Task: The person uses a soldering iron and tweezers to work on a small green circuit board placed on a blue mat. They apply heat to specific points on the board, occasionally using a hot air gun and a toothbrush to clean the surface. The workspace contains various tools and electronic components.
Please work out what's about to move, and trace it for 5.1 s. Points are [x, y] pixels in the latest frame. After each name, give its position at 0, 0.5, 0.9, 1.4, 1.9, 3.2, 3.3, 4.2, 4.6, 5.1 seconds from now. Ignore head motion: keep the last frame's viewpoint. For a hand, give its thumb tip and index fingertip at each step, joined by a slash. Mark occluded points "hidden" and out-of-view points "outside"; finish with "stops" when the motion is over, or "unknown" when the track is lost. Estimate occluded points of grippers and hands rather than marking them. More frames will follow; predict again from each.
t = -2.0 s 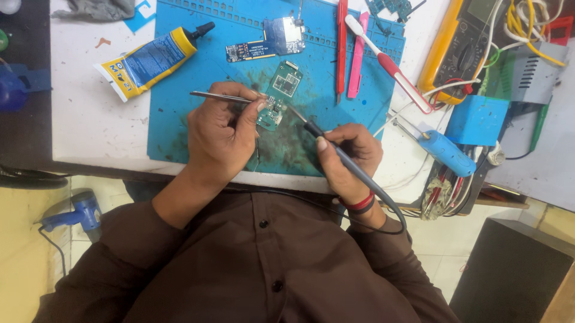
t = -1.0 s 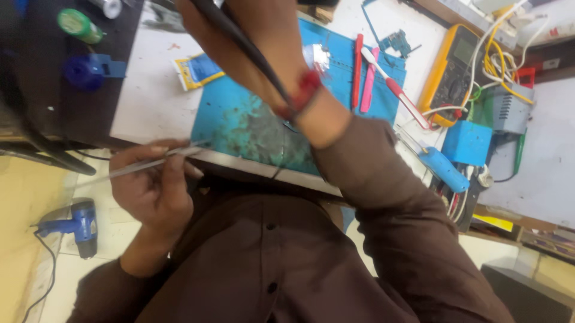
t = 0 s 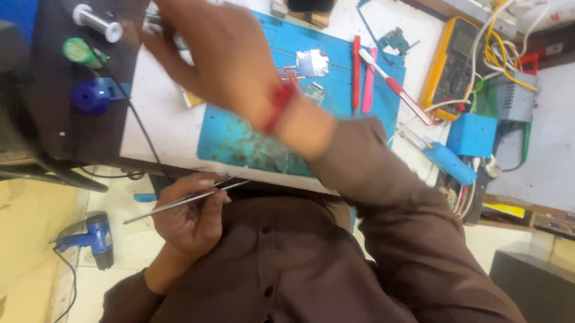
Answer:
metal tweezers: [184, 201] [389, 156] [377, 143] [364, 146] stops
left hand: [218, 192]/[206, 181] [314, 168]/[310, 139] [306, 133]/[300, 103] stops
right hand: [130, 31]/outside [393, 147]/[385, 144] [358, 135]/[364, 128] [345, 143]/[350, 133] stops

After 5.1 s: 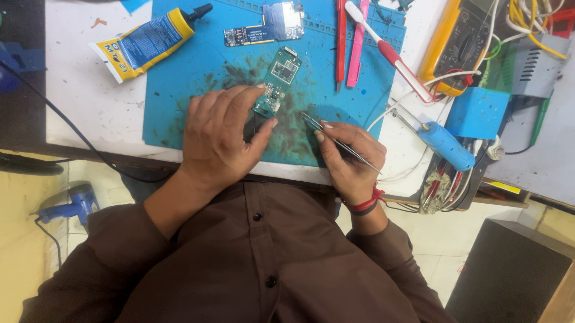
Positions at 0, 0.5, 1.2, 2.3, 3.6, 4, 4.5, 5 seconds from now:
metal tweezers: [341, 144] [342, 143] [341, 144] [333, 112] [329, 115] stops
left hand: [272, 122]/[261, 87] [272, 122]/[259, 86] [272, 121]/[259, 87] [270, 122]/[259, 85] [269, 119]/[260, 85] [275, 125]/[269, 92] stops
right hand: [322, 134]/[327, 127] [321, 135]/[326, 127] [321, 135]/[326, 127] [309, 108]/[313, 98] [303, 110]/[308, 99] stops

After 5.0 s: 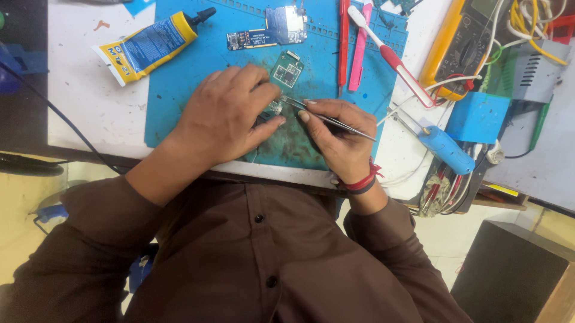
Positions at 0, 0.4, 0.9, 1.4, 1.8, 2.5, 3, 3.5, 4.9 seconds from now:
metal tweezers: [331, 119] [338, 114] [341, 103] [286, 191] [232, 121] [357, 117] [330, 129] stops
black and yellow hot air gun: hidden hidden hidden [111, 97] [245, 106] [246, 65] [246, 41] [256, 48] [258, 54]
left hand: [280, 123]/[274, 93] [204, 152]/[176, 131] [125, 193]/[88, 179] [127, 194]/[85, 174] [213, 232]/[192, 221] unknown
right hand: [305, 114]/[311, 104] [314, 108]/[324, 97] [327, 105]/[332, 88] [271, 172]/[273, 172] [222, 134]/[201, 125] [361, 129]/[355, 88] [314, 129]/[320, 118] [314, 129]/[319, 121] [310, 129]/[314, 122]

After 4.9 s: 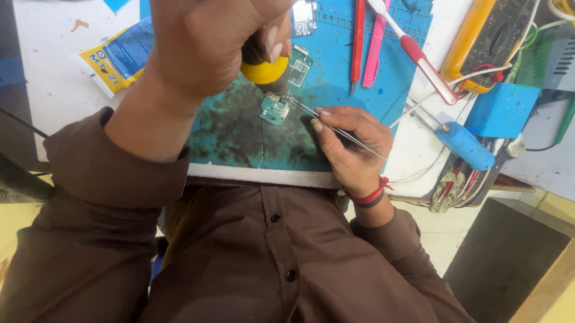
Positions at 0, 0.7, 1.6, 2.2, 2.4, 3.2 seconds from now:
left hand: [272, 13]/[294, 22] [277, 16]/[276, 39] [274, 15]/[289, 30] [276, 18]/[292, 28] [275, 18]/[288, 30] [267, 13]/[260, 44]

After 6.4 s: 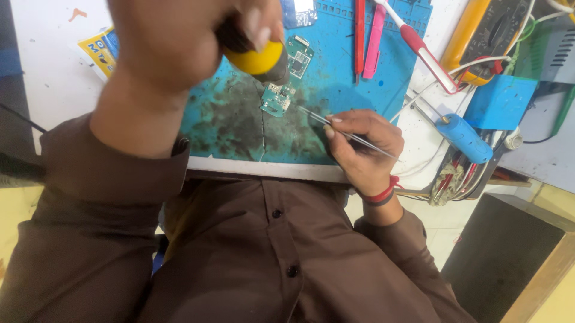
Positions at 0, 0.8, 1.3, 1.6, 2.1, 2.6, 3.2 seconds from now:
metal tweezers: [347, 133] [344, 119] stops
black and yellow hot air gun: [243, 39] [267, 67] stops
left hand: [252, 1]/[267, 11] [286, 30]/[296, 39] [283, 29]/[297, 33] [282, 33]/[295, 38] [285, 36]/[304, 25] [285, 33]/[302, 30] [284, 33]/[299, 34]
right hand: [331, 131]/[335, 125] [325, 117]/[328, 110] stops

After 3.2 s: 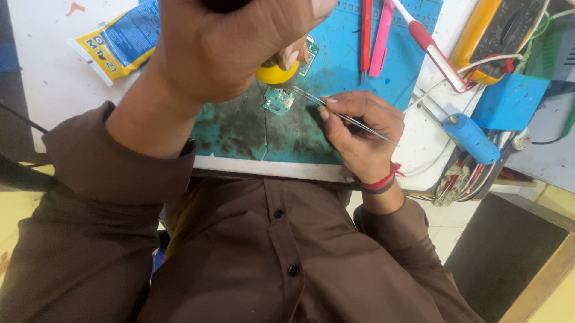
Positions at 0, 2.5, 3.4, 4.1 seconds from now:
black and yellow hot air gun: [270, 63] [251, 37] [266, 44] [265, 44]
left hand: [288, 26]/[304, 27] [261, 1]/[259, 23] [282, 10]/[272, 37] [283, 11]/[270, 37]

